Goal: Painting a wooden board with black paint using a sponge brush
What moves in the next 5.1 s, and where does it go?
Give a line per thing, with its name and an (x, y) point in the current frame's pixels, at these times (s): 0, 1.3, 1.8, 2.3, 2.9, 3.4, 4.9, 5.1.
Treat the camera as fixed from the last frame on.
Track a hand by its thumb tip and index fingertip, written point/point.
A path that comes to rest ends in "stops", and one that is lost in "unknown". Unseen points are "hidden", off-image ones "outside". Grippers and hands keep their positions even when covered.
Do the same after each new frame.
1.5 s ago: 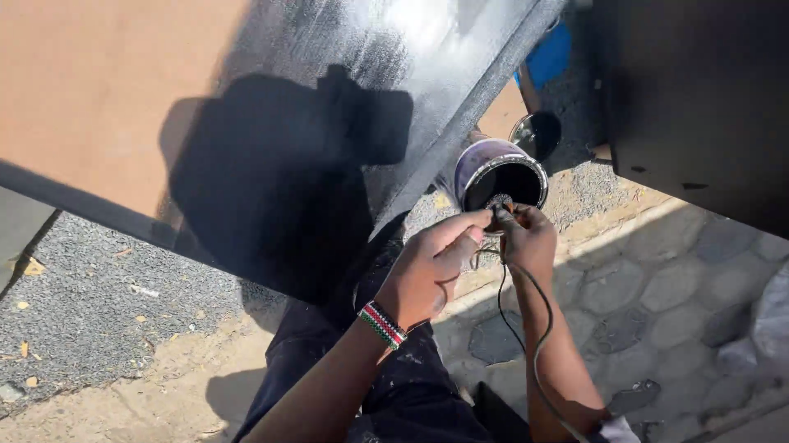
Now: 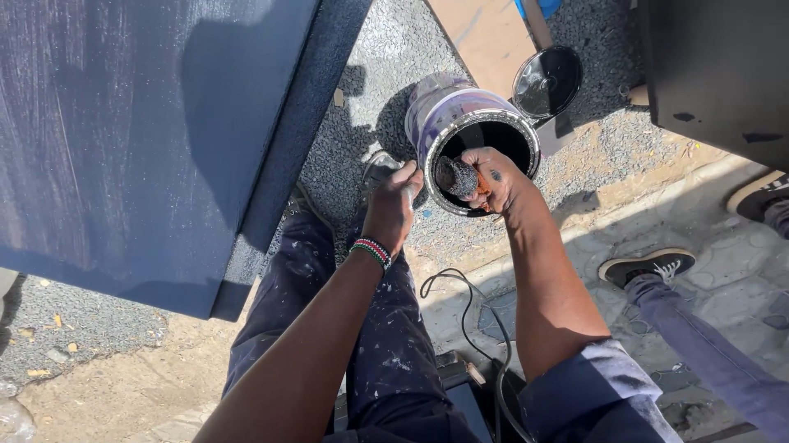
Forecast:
orange sponge cloth soaked in black paint: (462, 180) outside outside outside outside outside (470, 154) (470, 154)
open purple can of black paint: (476, 154) (290, 230) (290, 230) (290, 230) (290, 230) (290, 230) (469, 162) (469, 161)
left hand: (423, 181)/(420, 166) outside outside outside outside outside (409, 177)/(406, 161) (410, 176)/(406, 161)
right hand: (468, 178)/(462, 178) outside outside outside outside outside (470, 159)/(476, 150) (471, 157)/(478, 151)

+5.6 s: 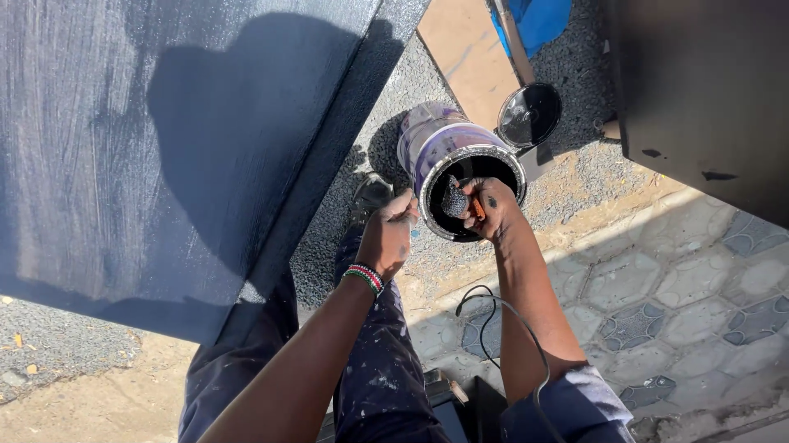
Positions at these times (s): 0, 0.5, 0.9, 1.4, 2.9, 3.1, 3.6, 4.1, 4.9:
orange sponge cloth soaked in black paint: (461, 203) (457, 214) (470, 196) (463, 197) outside outside outside outside outside
open purple can of black paint: (467, 185) (473, 181) (474, 180) (470, 183) (480, 198) stops
left hand: (417, 208)/(413, 191) (428, 218)/(421, 194) (437, 221)/(424, 193) (433, 222)/(417, 200) outside outside outside outside outside
right hand: (465, 194)/(465, 196) (454, 202)/(452, 201) (471, 183)/(470, 177) (478, 183)/(477, 183) outside outside outside outside unknown

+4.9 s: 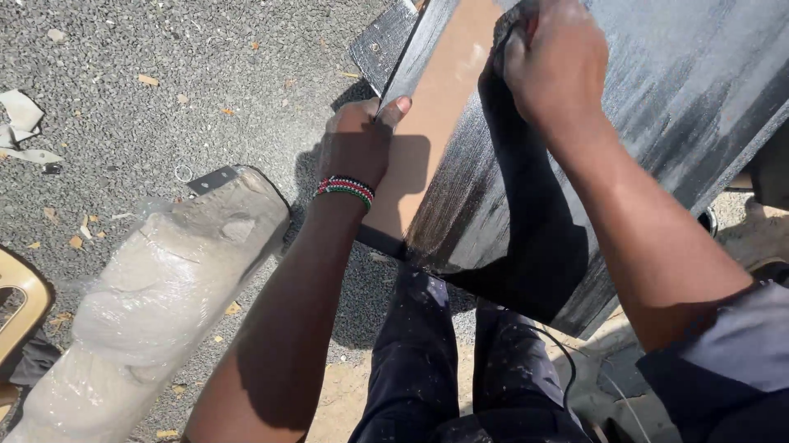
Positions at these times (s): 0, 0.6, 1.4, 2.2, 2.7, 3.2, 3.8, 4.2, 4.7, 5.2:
orange sponge cloth soaked in black paint: (458, 158) (401, 254) hidden (576, 269) (734, 310) (687, 250) (637, 216) (632, 231) (649, 242) (663, 244)
left hand: (406, 101)/(370, 118) (409, 94)/(359, 122) (401, 96)/(364, 119) (485, 166)/(482, 134) (748, 301)/(761, 276) (695, 270)/(677, 252) (686, 261)/(654, 230) (686, 256)/(655, 228) (680, 252)/(656, 227) (656, 264)/(654, 247)

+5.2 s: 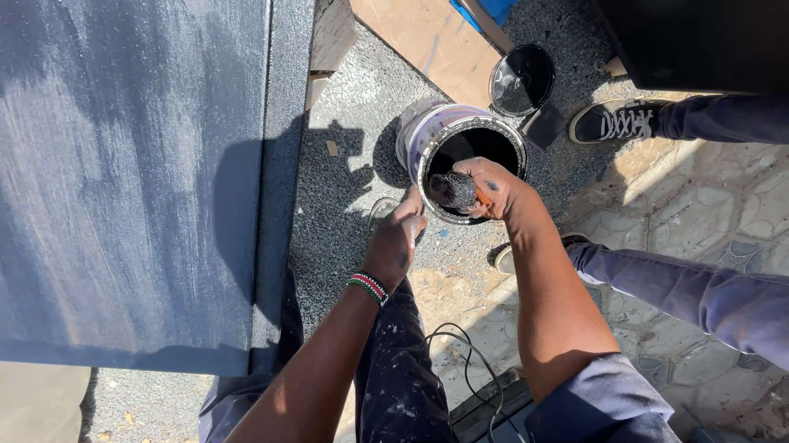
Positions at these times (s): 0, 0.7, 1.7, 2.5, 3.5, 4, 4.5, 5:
orange sponge cloth soaked in black paint: (459, 191) (278, 175) outside outside outside outside outside (332, 326)
open purple can of black paint: (469, 162) (459, 175) stops
left hand: (424, 226)/(429, 202) outside outside outside outside outside (33, 357)/(103, 317) (350, 306)/(344, 300)
right hand: (455, 180)/(463, 183) (251, 169)/(267, 118) outside outside outside outside outside (333, 309)/(336, 319)

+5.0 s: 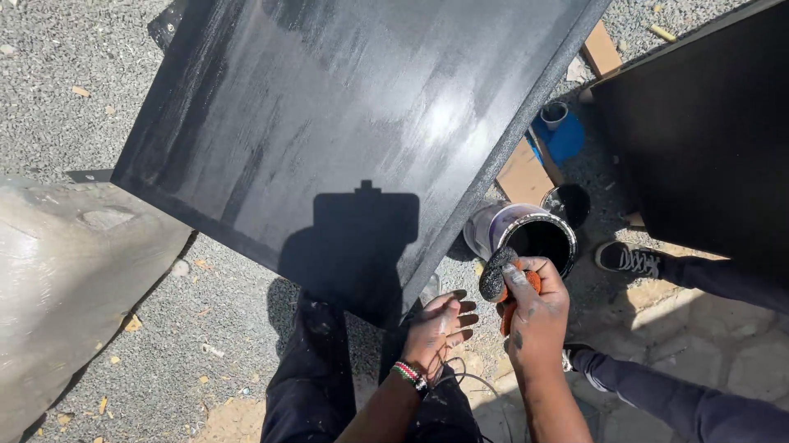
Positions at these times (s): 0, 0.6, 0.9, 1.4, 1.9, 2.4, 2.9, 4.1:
orange sponge cloth soaked in black paint: (505, 279) (565, 284) (571, 289) (547, 309) (524, 297) (601, 259) (603, 271) (604, 297)
open purple can of black paint: (530, 242) (530, 242) (530, 242) (530, 242) (530, 242) (537, 247) (548, 258) (547, 274)
left hand: (456, 305)/(449, 301) (446, 222)/(453, 205) (400, 246)/(422, 240) (474, 280)/(475, 276) (470, 277)/(472, 270) (499, 243)/(491, 232) (520, 251)/(513, 238) (531, 262)/(527, 248)
right hand: (510, 269)/(511, 275) (570, 274)/(575, 277) (581, 280)/(584, 282) (556, 299)/(551, 297) (530, 302)/(526, 288) (596, 252)/(595, 256) (602, 267)/(596, 264) (604, 291)/(595, 285)

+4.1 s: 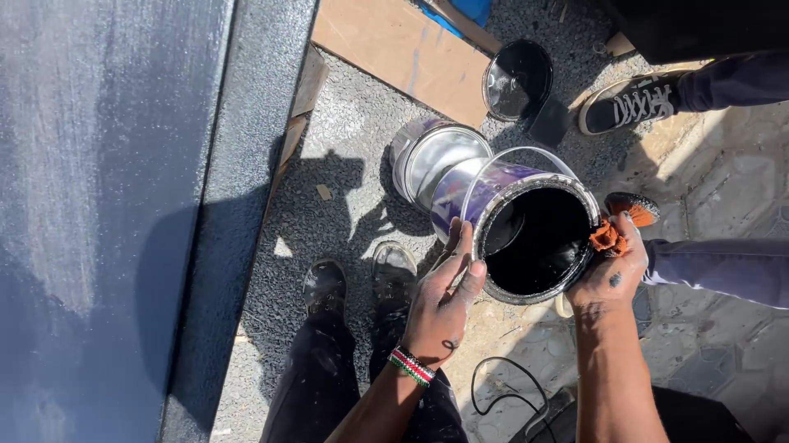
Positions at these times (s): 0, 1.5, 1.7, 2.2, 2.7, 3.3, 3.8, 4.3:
orange sponge cloth soaked in black paint: (620, 223) (486, 180) (486, 174) (498, 214) (472, 237) (487, 182) (499, 211) (506, 233)
open purple can of black paint: (520, 231) (490, 191) stops
left hand: (476, 264)/(467, 223) (417, 234)/(417, 222) (419, 238)/(422, 227) (414, 235)/(417, 219) (432, 236)/(423, 216) (437, 234)/(423, 219) stops
right hand: (617, 213)/(600, 208) (492, 186)/(486, 176) (492, 182)/(491, 172) (495, 201)/(497, 206) (472, 220)/(473, 216) (493, 184)/(493, 175) (498, 198)/(498, 196) (512, 227)/(502, 220)

